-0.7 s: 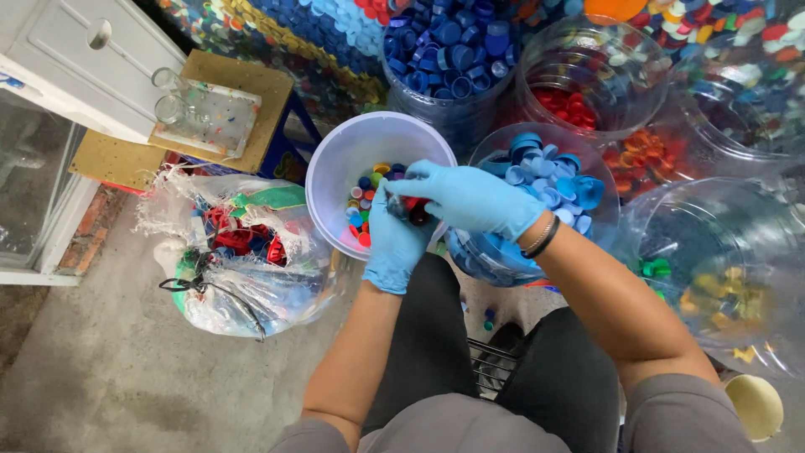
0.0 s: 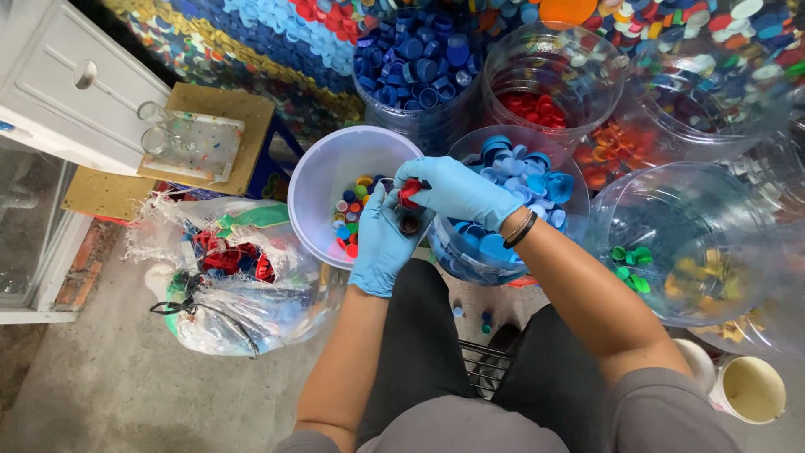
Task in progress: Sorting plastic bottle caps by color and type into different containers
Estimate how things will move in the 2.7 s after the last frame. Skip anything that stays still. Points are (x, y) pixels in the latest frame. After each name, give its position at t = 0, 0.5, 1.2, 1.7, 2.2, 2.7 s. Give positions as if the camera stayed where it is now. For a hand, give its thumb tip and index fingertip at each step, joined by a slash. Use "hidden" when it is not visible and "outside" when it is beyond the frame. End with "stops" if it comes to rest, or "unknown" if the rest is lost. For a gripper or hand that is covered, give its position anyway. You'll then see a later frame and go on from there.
red bottle cap: (410, 190) (426, 183) (553, 89) hidden hidden hidden
red bottle cap: (407, 201) (427, 194) (422, 185) (439, 170) (476, 128) hidden
dark brown bottle cap: (409, 224) (430, 210) (424, 207) (431, 197) (423, 194) (414, 188)
left hand: (379, 179)/(404, 184) (408, 166)/(426, 166) (410, 165)/(431, 162) (418, 151)/(439, 155) (425, 145)/(447, 146) (393, 156)/(418, 145)
right hand: (406, 199)/(392, 183) (432, 177)/(419, 159) (538, 92)/(548, 59) (445, 179)/(428, 152) (485, 130)/(477, 107) (489, 127)/(481, 111)

